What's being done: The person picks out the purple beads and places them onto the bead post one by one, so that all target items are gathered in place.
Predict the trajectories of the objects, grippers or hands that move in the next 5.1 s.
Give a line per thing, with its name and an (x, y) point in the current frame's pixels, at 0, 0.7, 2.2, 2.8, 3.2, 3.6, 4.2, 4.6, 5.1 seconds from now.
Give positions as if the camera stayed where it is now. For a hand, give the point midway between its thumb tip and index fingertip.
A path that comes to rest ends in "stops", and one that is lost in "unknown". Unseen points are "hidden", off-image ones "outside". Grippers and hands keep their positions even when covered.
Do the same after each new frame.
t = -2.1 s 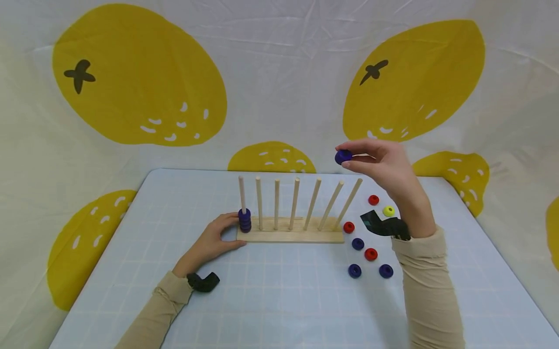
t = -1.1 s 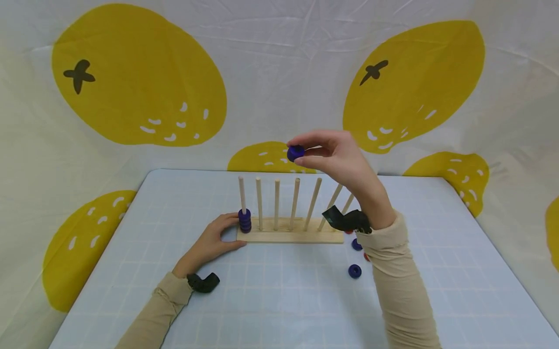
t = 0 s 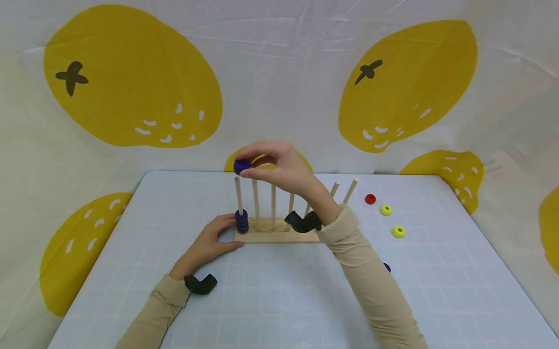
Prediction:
purple bead: (242, 167) (238, 176) (241, 210) stops
right hand: (237, 166) (234, 177) (251, 163) (290, 163) (327, 169) (356, 182) (365, 212) (356, 235) (352, 263)

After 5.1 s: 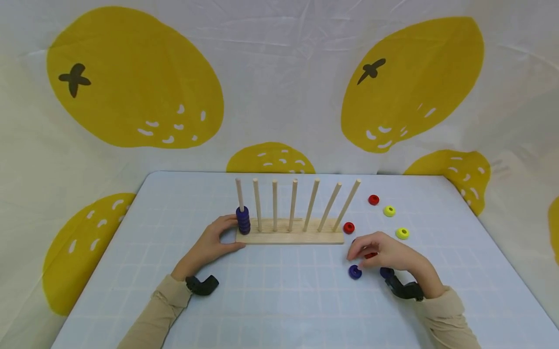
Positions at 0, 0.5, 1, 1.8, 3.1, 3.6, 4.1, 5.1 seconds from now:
purple bead: (355, 271) (354, 272) (354, 272) (352, 269) (345, 249) (348, 234) (345, 217) (325, 180)
right hand: (354, 265) (355, 275) (354, 276) (353, 271) (347, 248) (350, 237) (349, 221) (325, 183)

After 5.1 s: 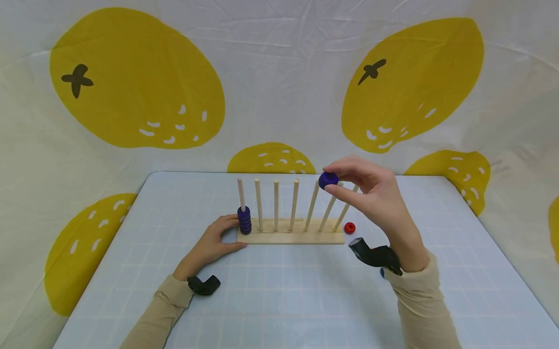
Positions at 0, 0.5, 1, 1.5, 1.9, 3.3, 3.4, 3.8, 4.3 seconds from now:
purple bead: (328, 180) (305, 165) (282, 154) (259, 155) (249, 160) (243, 206) stops
right hand: (327, 183) (303, 166) (279, 155) (255, 155) (248, 160) (236, 180) (236, 180) (239, 175) (248, 164)

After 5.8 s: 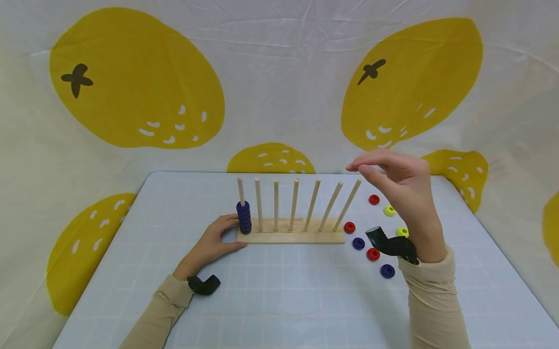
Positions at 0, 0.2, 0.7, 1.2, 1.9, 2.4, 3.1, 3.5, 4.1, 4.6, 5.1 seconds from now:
purple bead: (358, 243) (358, 243) (358, 243) (358, 243) (357, 242) (359, 243) (360, 241) (362, 238) (367, 227) (370, 216) (375, 201)
right hand: (359, 168) (373, 174) (391, 197) (376, 221) (355, 240) (356, 244) (357, 242) (359, 239) (365, 228) (369, 217) (373, 201)

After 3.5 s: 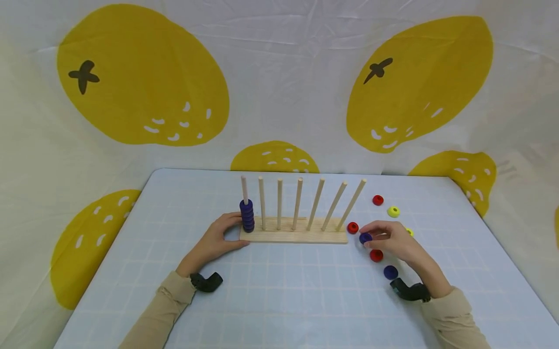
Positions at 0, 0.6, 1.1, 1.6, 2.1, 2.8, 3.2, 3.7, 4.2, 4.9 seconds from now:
purple bead: (365, 238) (371, 228) (374, 217) (379, 202) (384, 186) (372, 167) (359, 159) (335, 153) (308, 155) (276, 154)
right hand: (363, 239) (369, 229) (373, 217) (377, 202) (382, 186) (370, 165) (357, 159) (333, 152) (304, 154) (274, 154)

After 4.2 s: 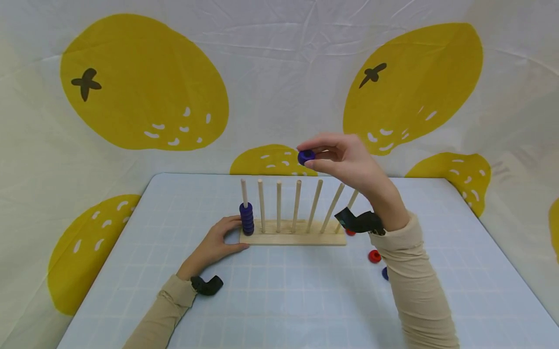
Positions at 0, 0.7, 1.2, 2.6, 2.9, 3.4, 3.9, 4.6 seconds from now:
purple bead: (306, 157) (274, 157) (254, 163) (245, 202) stops
right hand: (302, 157) (273, 156) (251, 164) (238, 177) (247, 166) (283, 154) (335, 148) (409, 179)

